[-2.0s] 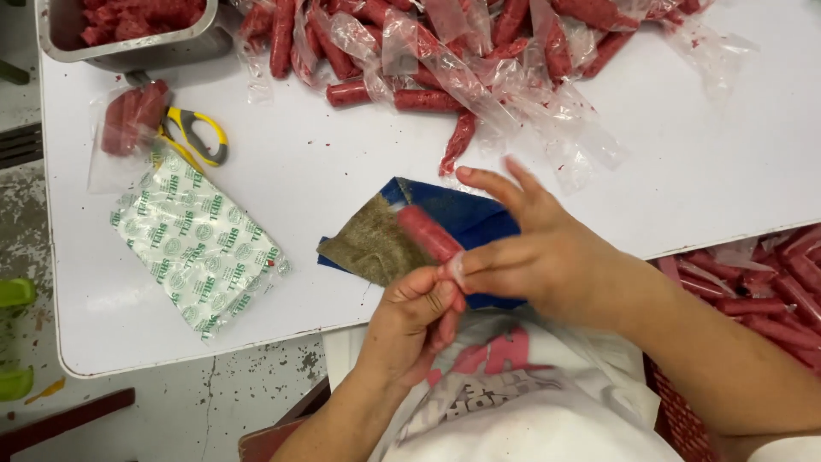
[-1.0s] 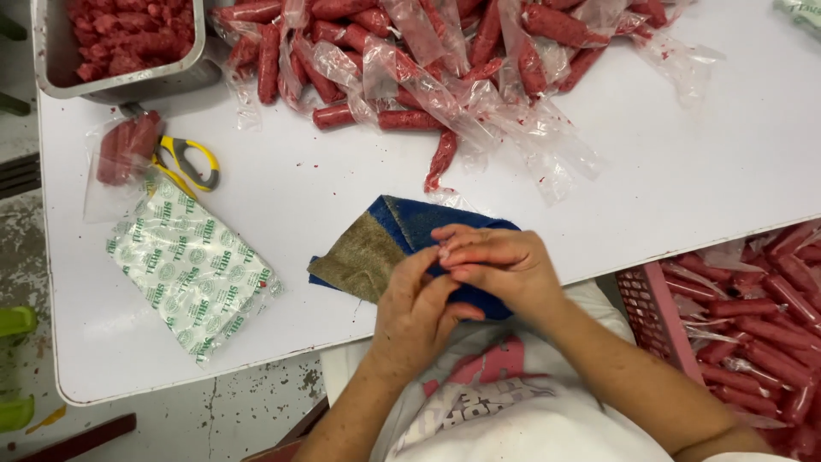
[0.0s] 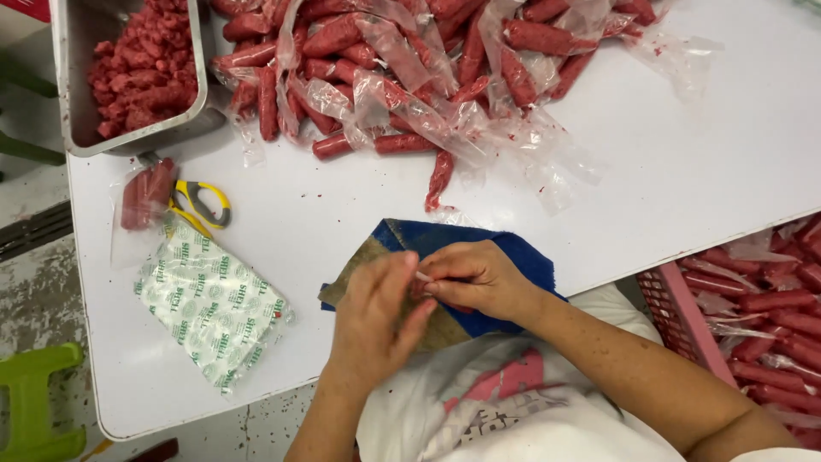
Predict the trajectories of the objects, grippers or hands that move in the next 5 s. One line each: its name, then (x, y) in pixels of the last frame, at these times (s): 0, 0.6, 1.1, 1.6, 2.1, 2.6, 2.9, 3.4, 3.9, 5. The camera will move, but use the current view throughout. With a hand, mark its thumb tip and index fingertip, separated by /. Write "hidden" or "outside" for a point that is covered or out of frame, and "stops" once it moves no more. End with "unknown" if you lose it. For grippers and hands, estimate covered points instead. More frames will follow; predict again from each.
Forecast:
red sausage in clear plastic casing: (446, 295) (448, 303) (449, 290) (515, 293) hidden hidden hidden hidden hidden hidden
red sausage in clear plastic casing: hidden hidden hidden hidden hidden (468, 301) (470, 296) (473, 350) (482, 321) (480, 295)
red sausage in clear plastic casing: hidden hidden hidden hidden (428, 203) (437, 226) stops
left hand: (432, 303)/(423, 261) (377, 277)/(370, 271) (398, 255)/(401, 236) (414, 236)/(413, 243) (378, 115)/(397, 99) (306, 346)/(362, 330) (464, 378)/(474, 388) (476, 328)/(482, 313) (474, 308)/(455, 313) (472, 293)/(465, 276)
right hand: (428, 288)/(416, 279) (402, 283)/(399, 289) (414, 268)/(403, 277) (498, 294)/(493, 296) (542, 182)/(519, 142) (460, 288)/(455, 296) (483, 374)/(472, 371) (497, 319)/(487, 308) (488, 317)/(480, 327) (472, 309)/(462, 302)

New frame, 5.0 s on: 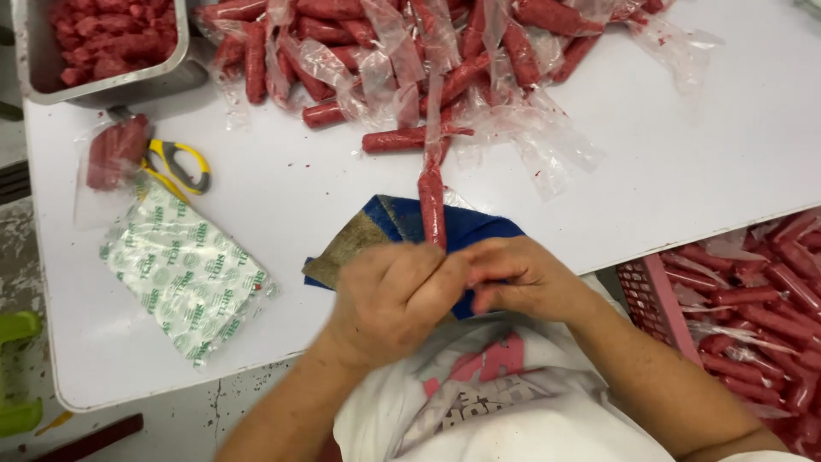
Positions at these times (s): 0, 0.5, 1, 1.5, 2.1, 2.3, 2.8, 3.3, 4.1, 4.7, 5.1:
red sausage in clear plastic casing: (477, 280) (433, 264) (469, 258) (471, 291) (483, 255) (473, 280) hidden hidden hidden hidden hidden
red sausage in clear plastic casing: (432, 210) (432, 210) (432, 210) (432, 210) (432, 210) (432, 210) (438, 216) (477, 251) (498, 405) (401, 231) (472, 252)
left hand: (471, 277)/(463, 260) (468, 265)/(471, 285) (484, 273)/(467, 269) (498, 321)/(471, 267) (477, 265)/(470, 245) (466, 266)/(464, 255) (454, 152)/(456, 154) (499, 198)/(497, 223) (451, 411)/(462, 411) (454, 260)/(463, 283) (470, 315)/(438, 307)
right hand: (467, 294)/(456, 286) (476, 253)/(475, 244) (475, 254)/(470, 260) (479, 287)/(468, 298) (478, 263)/(495, 244) (489, 279)/(476, 263) (551, 207)/(528, 171) (486, 241)/(467, 260) (502, 424)/(499, 432) (445, 242)/(438, 241) (477, 297)/(460, 312)

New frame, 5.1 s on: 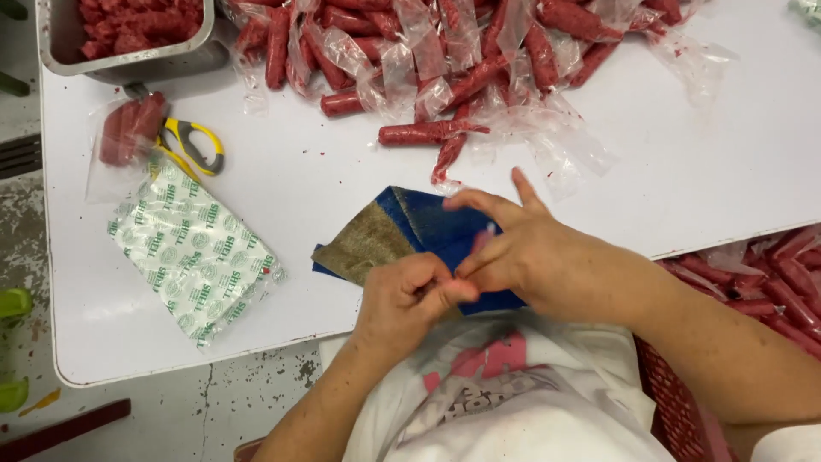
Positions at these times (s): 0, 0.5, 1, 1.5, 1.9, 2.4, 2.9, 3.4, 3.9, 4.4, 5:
red sausage in clear plastic casing: (480, 249) (458, 248) (469, 256) (463, 260) (467, 267) hidden hidden hidden hidden hidden hidden
red sausage in clear plastic casing: (410, 133) (410, 133) (410, 133) (410, 133) (410, 133) (461, 182) (517, 236) (484, 264) (462, 318) (486, 291) (476, 294)
left hand: (477, 308)/(446, 299) (484, 298)/(456, 272) (425, 256)/(437, 263) (469, 270)/(473, 221) (459, 241)/(471, 249) (507, 114)/(499, 112) (543, 141)/(543, 167) (470, 330)/(464, 352) (494, 322)/(498, 339) (500, 327)/(481, 284) (507, 311)/(476, 280)
right hand: (486, 290)/(468, 305) (457, 266)/(451, 253) (469, 234)/(451, 230) (461, 251)/(448, 243) (467, 273)/(456, 259) (601, 205)/(586, 166) (530, 225)/(512, 240) (484, 328)/(473, 326) (505, 301)/(506, 292) (497, 293)/(490, 308) (496, 304)/(478, 305)

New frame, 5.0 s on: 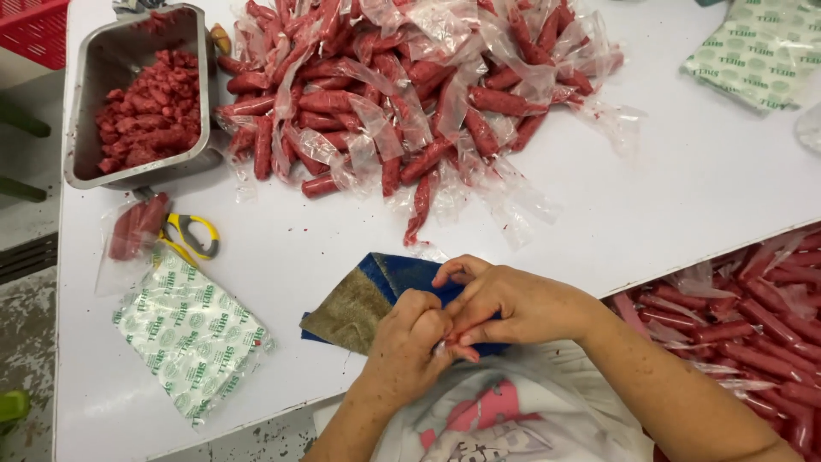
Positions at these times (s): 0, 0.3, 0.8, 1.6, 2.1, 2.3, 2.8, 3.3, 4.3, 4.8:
red sausage in clear plastic casing: (454, 339) (444, 319) (523, 321) hidden hidden hidden hidden hidden hidden hidden
red sausage in clear plastic casing: (391, 175) (391, 175) (391, 175) (456, 211) (439, 311) (477, 390) (435, 275) (452, 331) (460, 347) hidden
red sausage in clear plastic casing: (426, 160) (426, 160) (426, 160) (426, 160) (426, 160) (426, 160) (426, 160) (426, 160) (426, 160) (440, 208)
left hand: (476, 350)/(446, 325) (448, 334)/(415, 298) (480, 276)/(501, 283) (447, 133)/(450, 140) (434, 371)/(453, 395) (455, 420)/(449, 427) (460, 312)/(463, 331) (475, 367)/(444, 316) (440, 311)/(442, 317) (406, 192)/(423, 193)
right hand: (461, 345)/(447, 348) (443, 311)/(452, 294) (521, 330)/(510, 322) (466, 200)/(449, 210) (450, 367)/(437, 364) (483, 418)/(479, 428) (459, 291)/(450, 288) (456, 327)/(451, 348) (464, 348)/(451, 337) (541, 249)/(528, 196)

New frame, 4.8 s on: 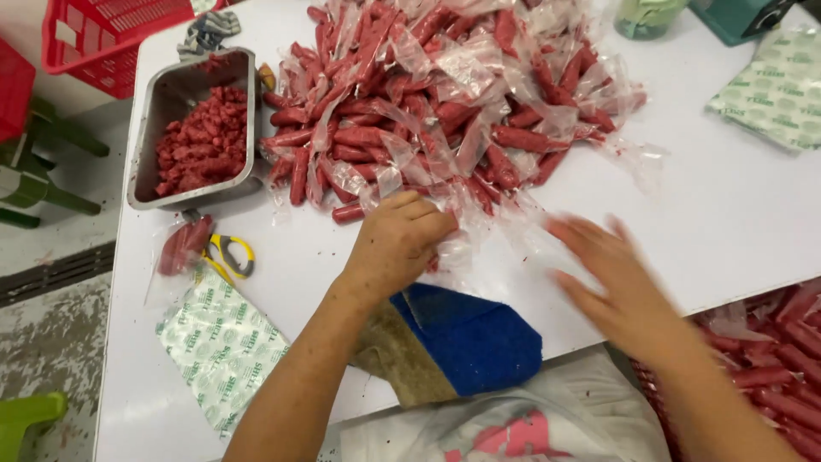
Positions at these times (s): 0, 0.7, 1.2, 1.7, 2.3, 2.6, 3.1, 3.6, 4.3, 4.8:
red sausage in clear plastic casing: (440, 254) (481, 314) outside (456, 346) (468, 359) (465, 330) (535, 380) hidden hidden hidden
red sausage in clear plastic casing: (443, 240) (443, 240) (443, 240) (443, 240) (443, 240) (443, 240) (443, 240) (453, 278) (472, 347) outside
left hand: (431, 227)/(448, 229) (396, 378)/(440, 372) (445, 419)/(455, 435) (462, 351)/(451, 361) (487, 359)/(462, 351) (462, 338)/(454, 319) (463, 316)/(471, 320) (444, 205)/(443, 202) (390, 386)/(428, 381) (419, 454)/(442, 452)
right hand: (560, 288)/(548, 236) (468, 374)/(461, 370) (502, 453)/outside (466, 353)/(461, 357) (479, 357)/(459, 347) (462, 338)/(474, 320) (538, 388)/(518, 388) (512, 248)/(498, 214) (468, 340)/(468, 349) outside

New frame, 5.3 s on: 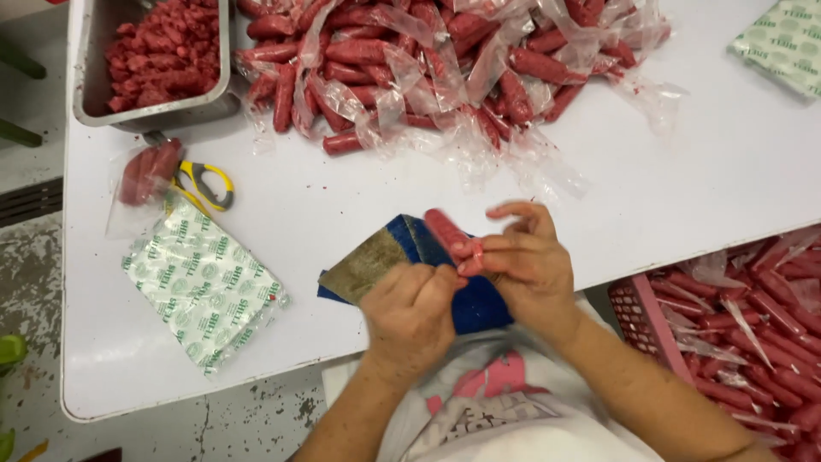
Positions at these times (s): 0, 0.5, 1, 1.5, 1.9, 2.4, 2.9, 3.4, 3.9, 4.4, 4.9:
red sausage in clear plastic casing: (452, 239) (462, 298) (458, 294) (472, 272) (456, 277) hidden hidden hidden hidden hidden hidden
red sausage in clear plastic casing: hidden hidden hidden hidden hidden hidden hidden (487, 237) (486, 286) (476, 290) (457, 275)
left hand: (461, 274)/(460, 271) (481, 328)/(456, 285) (476, 316)/(449, 280) (436, 295)/(421, 283) (435, 264)/(425, 282) (460, 274)/(472, 292) (544, 70)/(551, 62) (489, 206)/(496, 182) (333, 336)/(394, 313) (427, 342)/(425, 357) (354, 360)/(393, 351)
right hand: (466, 265)/(461, 265) (466, 299)/(457, 313) (467, 295)/(445, 302) (445, 273)/(444, 266) (441, 270)/(428, 259) (472, 288)/(463, 291) (652, 302)/(634, 274) (470, 230)/(470, 252) (480, 300)/(476, 304) (436, 329)/(431, 343) (451, 325)/(435, 328)

